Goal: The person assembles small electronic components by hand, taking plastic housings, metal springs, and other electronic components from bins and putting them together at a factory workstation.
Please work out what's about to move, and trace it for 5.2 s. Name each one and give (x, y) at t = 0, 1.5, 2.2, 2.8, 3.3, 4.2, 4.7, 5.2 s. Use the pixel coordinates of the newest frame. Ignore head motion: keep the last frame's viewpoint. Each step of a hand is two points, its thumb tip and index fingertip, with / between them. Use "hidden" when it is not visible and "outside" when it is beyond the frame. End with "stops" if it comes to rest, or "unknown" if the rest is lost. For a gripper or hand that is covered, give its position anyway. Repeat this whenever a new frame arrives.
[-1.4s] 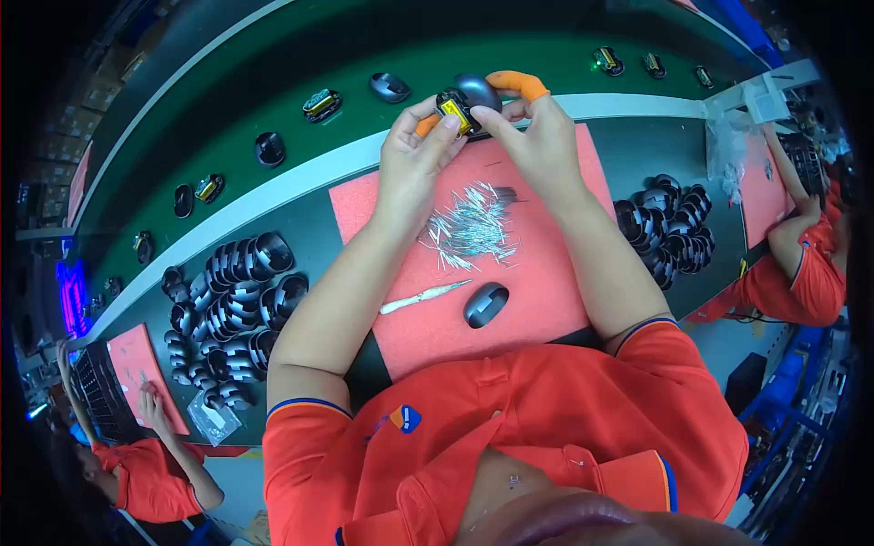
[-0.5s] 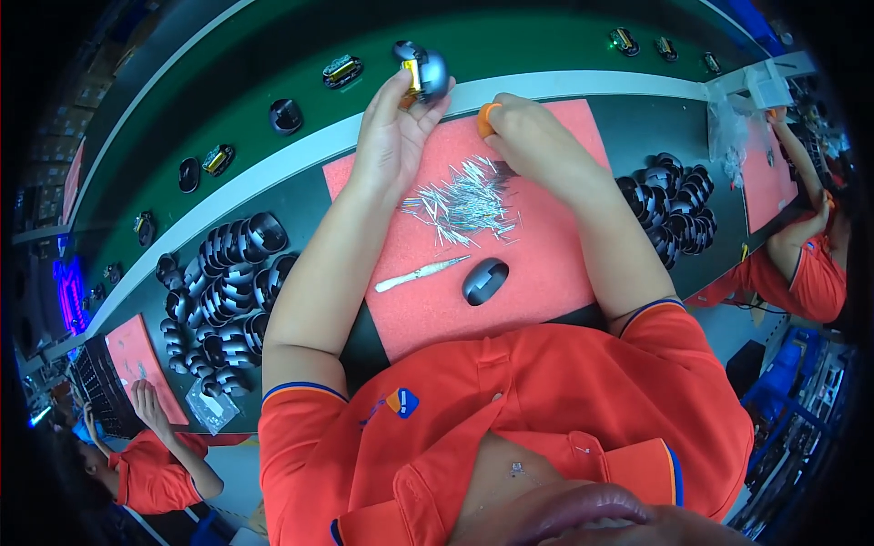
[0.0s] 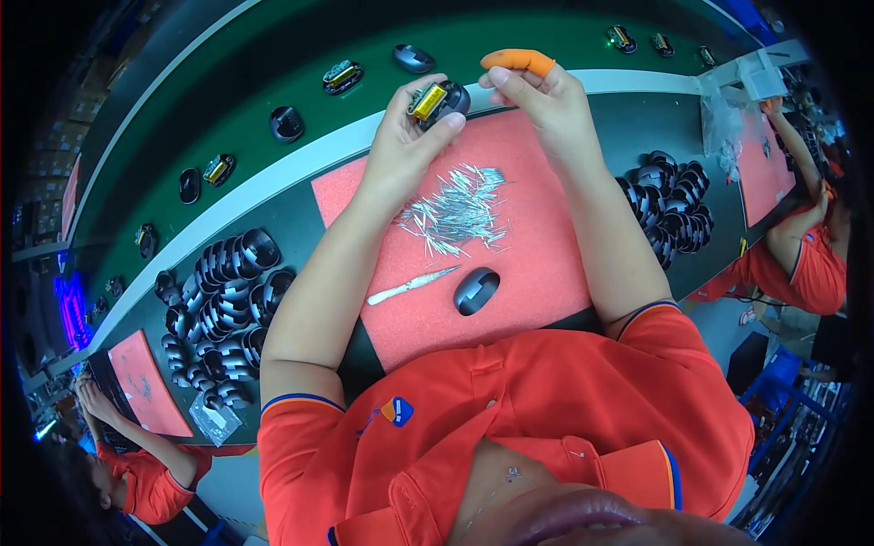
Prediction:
mouse base with yellow battery: (430, 102) (423, 90) (434, 99) (541, 22) (543, 26) (550, 46) stops
dark grey mouse cover: (452, 102) (443, 93) (451, 98) (546, 26) (548, 32) (555, 56) stops
mouse base with yellow battery: (343, 76) (343, 76) (343, 76) (416, 40) (411, 96) (423, 118) (410, 126) (394, 112)
dark grey mouse cover: (412, 57) (412, 57) (412, 57) (412, 57) (525, 52) (400, 116) (392, 128) (387, 127)
left hand: (460, 113)/(444, 84) (468, 114)/(441, 65) (479, 109)/(410, 45) (426, 52)/(410, 26) (401, 100)/(403, 78) (415, 120)/(412, 100) (403, 128)/(402, 105) (377, 117)/(378, 96)
right hand: (493, 76)/(483, 62) (471, 101)/(466, 72) (468, 95)/(473, 44) (539, 11)/outside (511, 31)/(524, 14) (446, 105)/(451, 70) (426, 122)/(440, 82) (465, 139)/(464, 115)

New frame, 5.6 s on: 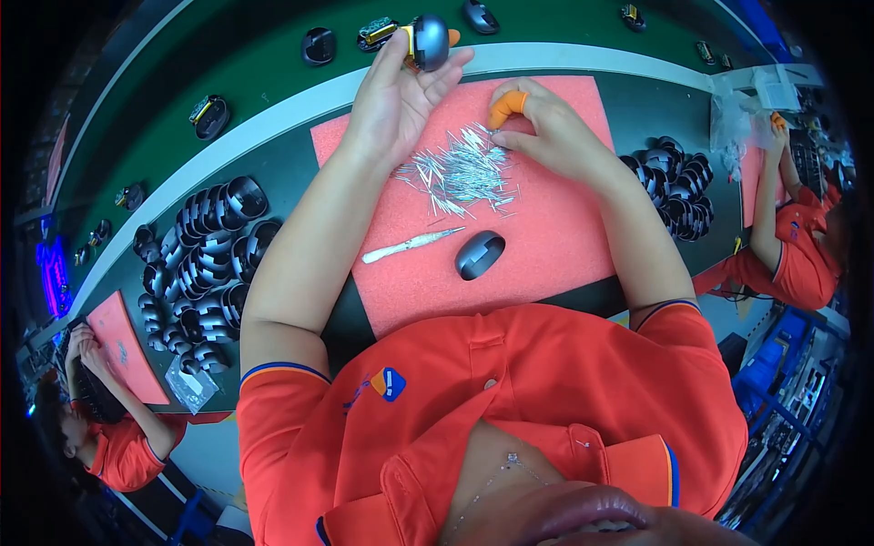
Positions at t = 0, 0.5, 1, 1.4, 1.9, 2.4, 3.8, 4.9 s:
mouse base with yellow battery: (411, 45) (472, 63) (480, 56) (480, 50) (475, 45) outside (679, 14) (679, 14)
dark grey mouse cover: (430, 42) (521, 54) (532, 43) (526, 35) (516, 33) (584, 5) (675, 15) (675, 15)
mouse base with yellow battery: (378, 34) (378, 34) (378, 34) (378, 34) (378, 34) (478, 15) (456, 56) (455, 56)
left hand: (399, 31)/(434, 32) (504, 91)/(476, 43) (506, 93)/(482, 50) (504, 91)/(483, 40) (500, 82)/(468, 32) (499, 18)/outside (453, 54)/(450, 44) (450, 55)/(446, 41)
right hand: (503, 135)/(501, 121) (533, 53)/(524, 37) (513, 71)/(512, 57) (513, 74)/(508, 46) (507, 74)/(503, 35) outside (510, 36)/(511, 16) (483, 59)/(503, 27)

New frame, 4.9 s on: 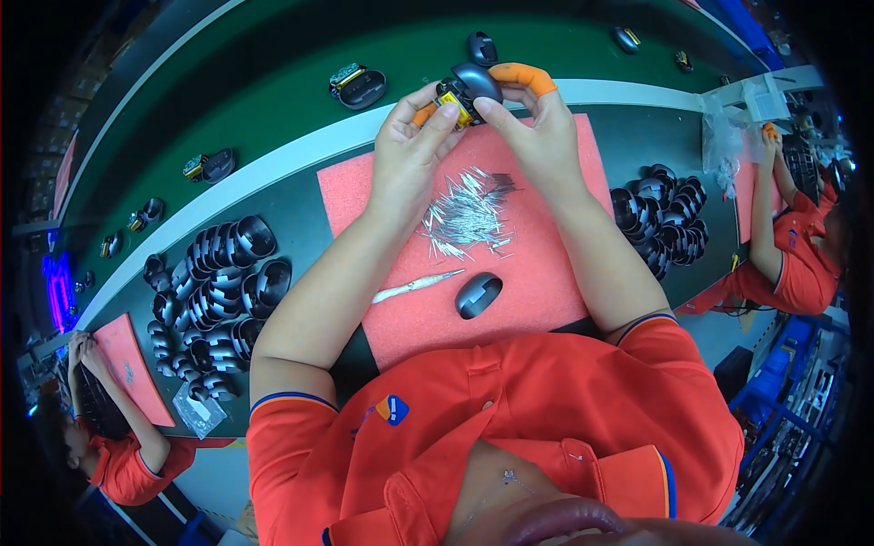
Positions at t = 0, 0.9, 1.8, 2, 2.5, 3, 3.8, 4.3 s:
mouse base with yellow battery: (455, 105) (423, 93) (514, 110) (506, 107) (508, 105) (493, 108) (641, 49) (657, 66)
dark grey mouse cover: (477, 85) (442, 89) (530, 116) (522, 115) (526, 113) (511, 112) (646, 56) (651, 66)
mouse base with yellow battery: (347, 78) (347, 78) (347, 78) (347, 78) (347, 78) (347, 78) (453, 48) (377, 50)
dark grey mouse cover: (482, 49) (482, 49) (482, 49) (482, 49) (482, 49) (482, 49) (482, 49) (592, 52)
left hand: (450, 102)/(446, 85) (401, 76)/(432, 74) (509, 135)/(488, 87) (510, 134)/(489, 87) (513, 137)/(493, 83) (503, 130)/(471, 78) (456, 35)/(449, 24) (357, 40)/(384, 37)
right hand: (482, 104)/(500, 70) (494, 172)/(487, 154) (517, 111)/(511, 97) (512, 119)/(506, 105) (517, 120)/(513, 94) (505, 122)/(502, 87) (625, 40)/(638, 39) (563, 36)/(573, 30)

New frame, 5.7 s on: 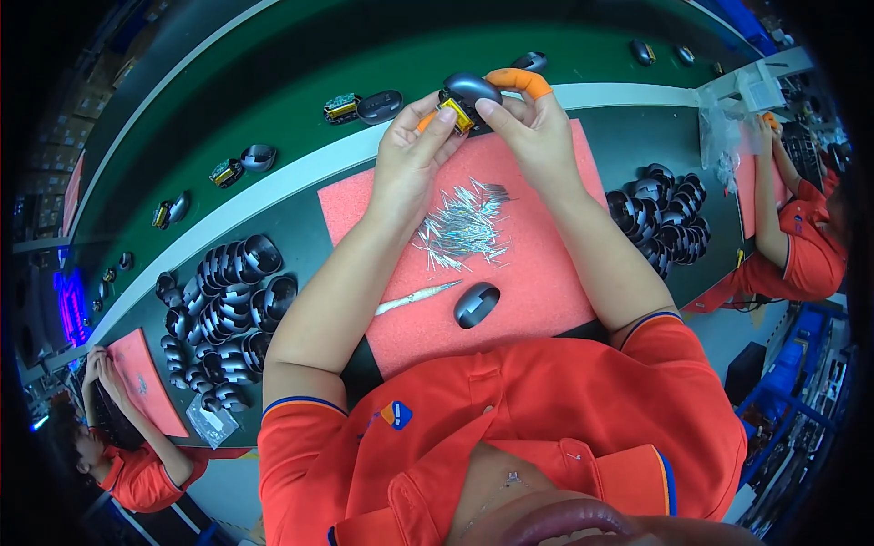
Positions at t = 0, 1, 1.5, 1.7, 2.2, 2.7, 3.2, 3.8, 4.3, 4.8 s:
mouse base with yellow battery: (456, 112) (397, 109) (414, 120) (428, 134) (413, 137) (392, 137) (406, 133) (502, 18) (514, 14) (514, 14)
dark grey mouse cover: (471, 90) (412, 105) (434, 119) (448, 137) (432, 141) (410, 142) (410, 147) (511, 17) (517, 22) (517, 22)
mouse base with yellow battery: (341, 108) (341, 108) (341, 108) (341, 108) (341, 108) (341, 108) (341, 108) (415, 64) (365, 92) (388, 110)
dark grey mouse cover: (529, 63) (529, 63) (529, 63) (529, 63) (529, 63) (529, 63) (529, 63) (529, 63) (580, 51) (437, 76)
left hand: (447, 108)/(449, 94) (383, 89)/(412, 84) (441, 110)/(437, 90) (470, 141)/(447, 96) (462, 145)/(442, 105) (453, 137)/(432, 94) (465, 133)/(413, 75) (417, 64)/(414, 37) (348, 86)/(372, 84) (393, 102)/(402, 88)
right hand: (480, 104)/(492, 78) (484, 187)/(473, 171) (490, 122)/(482, 108) (495, 106)/(486, 92) (466, 126)/(460, 107) (458, 131)/(446, 103) (469, 103)/(467, 65) (512, 10)/outside (581, 44)/(596, 51) (516, 50)/(507, 38)

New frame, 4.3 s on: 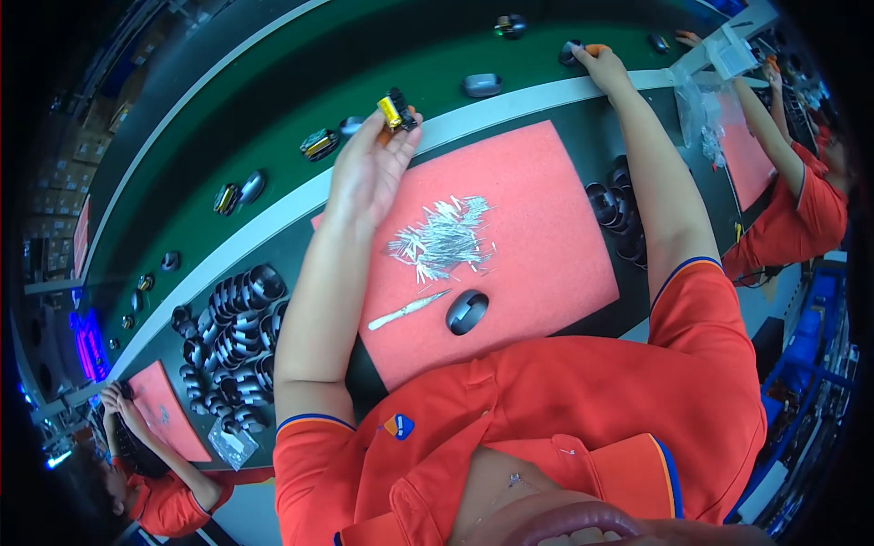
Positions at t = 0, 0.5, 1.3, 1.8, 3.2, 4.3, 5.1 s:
mouse base with yellow battery: (396, 111) (416, 126) (439, 127) (449, 125) (491, 44) stops
dark grey mouse cover: (571, 53) (445, 97) (434, 115) (451, 118) (500, 47) stops
mouse base with yellow battery: (320, 143) (320, 143) (320, 143) (320, 143) (401, 121) (426, 134) (429, 135)
dark grey mouse cover: (481, 85) (481, 85) (481, 85) (481, 85) (563, 73) (445, 111) (447, 126)
left hand: (375, 109)/(395, 106) (418, 119)/(423, 108) (444, 123)/(435, 108) (456, 126)/(437, 105) (393, 117)/(402, 102) (430, 130)/(428, 116) (434, 131)/(424, 114)
right hand: (572, 47)/(587, 51) (516, 61)/(506, 51) (470, 118)/(480, 85) (470, 132)/(481, 83) (571, 60)/(596, 70) (456, 124)/(460, 90) (452, 140)/(460, 94)

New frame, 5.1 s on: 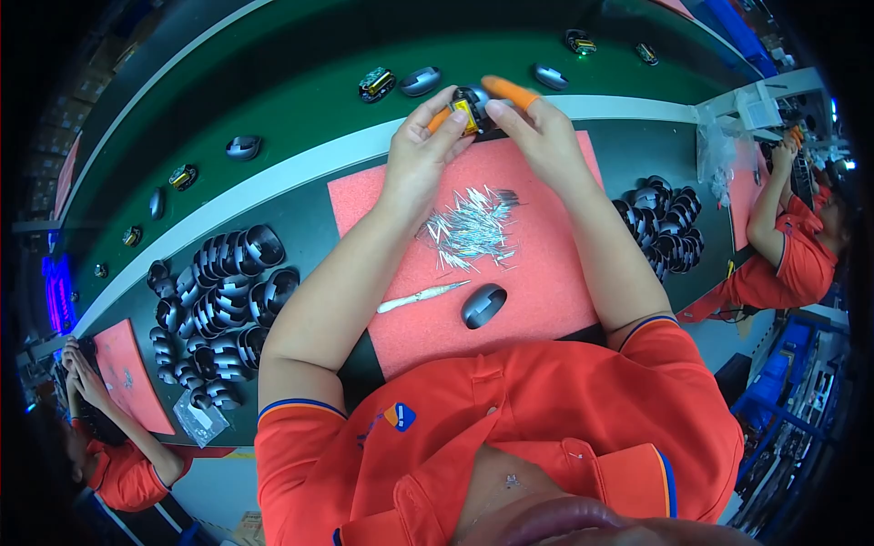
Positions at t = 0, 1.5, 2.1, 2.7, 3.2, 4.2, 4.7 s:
mouse base with yellow battery: (463, 113) (546, 43) stops
dark grey mouse cover: (481, 108) (554, 49) stops
mouse base with yellow battery: (376, 85) (445, 98) (468, 103) (477, 107) (474, 108) (494, 59) (499, 60)
dark grey mouse cover: (550, 76) (580, 75) (506, 86) (494, 89) (496, 93) (507, 58) (508, 66)
mouse base with yellow battery: (182, 176) (182, 176) (182, 176) (182, 176) (182, 176) (182, 176) (365, 66)
dark grey mouse cover: (421, 81) (421, 81) (421, 81) (421, 81) (421, 81) (421, 81) (603, 89)
left hand: (465, 110)/(454, 92) (440, 92)/(437, 77) (465, 100)/(459, 86) (474, 100)/(470, 89) (474, 102)/(467, 92) (405, 71)/(379, 27) (360, 77)/(351, 58)
right hand: (481, 123)/(495, 79) (577, 65)/(595, 76) (516, 79)/(512, 56) (502, 103)/(507, 72) (499, 104)/(511, 75) (495, 71)/(496, 26) (591, 56)/(606, 59)

